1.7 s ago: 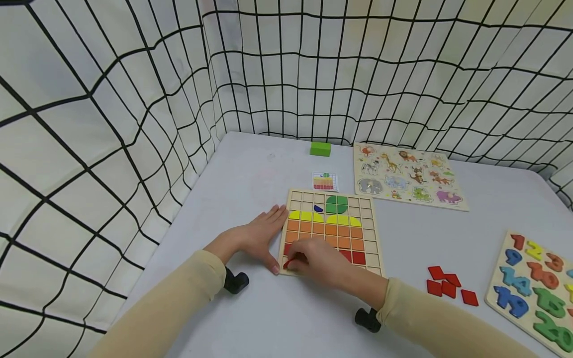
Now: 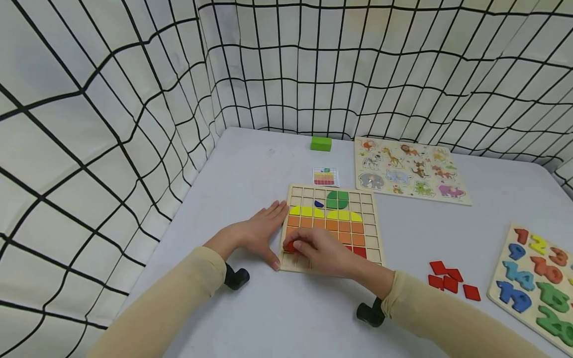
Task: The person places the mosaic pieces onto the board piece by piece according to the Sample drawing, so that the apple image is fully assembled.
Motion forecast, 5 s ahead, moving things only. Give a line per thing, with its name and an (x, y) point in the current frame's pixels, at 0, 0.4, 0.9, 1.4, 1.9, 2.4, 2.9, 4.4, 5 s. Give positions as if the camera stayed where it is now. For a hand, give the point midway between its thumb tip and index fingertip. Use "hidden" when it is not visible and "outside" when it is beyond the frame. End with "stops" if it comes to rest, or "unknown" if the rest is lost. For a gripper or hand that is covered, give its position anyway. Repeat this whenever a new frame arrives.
red quarter-round mosaic piece: (290, 247) (288, 252) (290, 258) stops
red square mosaic piece: (436, 282) (436, 282) (436, 282) (436, 282) (436, 282) hidden hidden (352, 259) (306, 260)
right hand: (278, 247) (277, 251) (279, 256) (283, 257) (286, 264) (329, 247) (365, 261) (340, 258) (293, 256)

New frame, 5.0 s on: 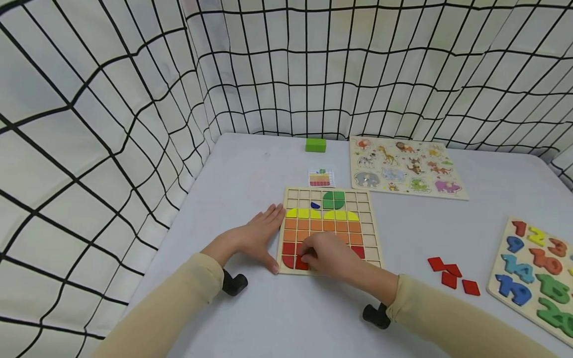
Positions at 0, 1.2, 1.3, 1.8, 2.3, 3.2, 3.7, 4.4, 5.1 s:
red square mosaic piece: (436, 264) (434, 262) (434, 261) (331, 257) (316, 264) stops
red square mosaic piece: (449, 280) (449, 280) (449, 280) (449, 280) (449, 280) (450, 282) (448, 280) (343, 262) (331, 266)
right hand: (289, 258) (416, 262) (414, 262) (320, 254) (304, 260) (427, 273) (430, 279) (332, 260) (320, 261)

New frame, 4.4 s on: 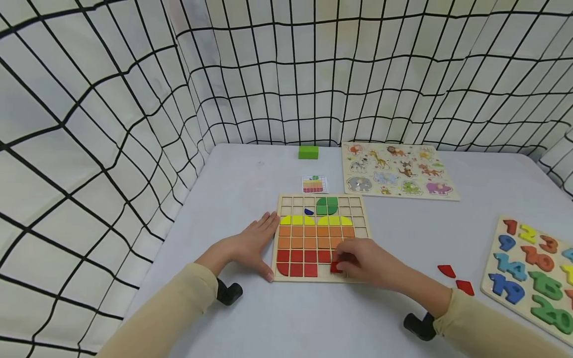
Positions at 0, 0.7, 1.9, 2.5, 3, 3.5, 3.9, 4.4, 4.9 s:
red square mosaic piece: (337, 266) (325, 271) stops
red square mosaic piece: (465, 287) (465, 287) (436, 275) (341, 270) stops
red quarter-round mosaic piece: (447, 271) (447, 271) (447, 271) (447, 271) (447, 271) (435, 268) (427, 266) (356, 267) (354, 269)
right hand: (326, 265) (314, 266) (422, 277) (329, 265) (335, 260) unknown

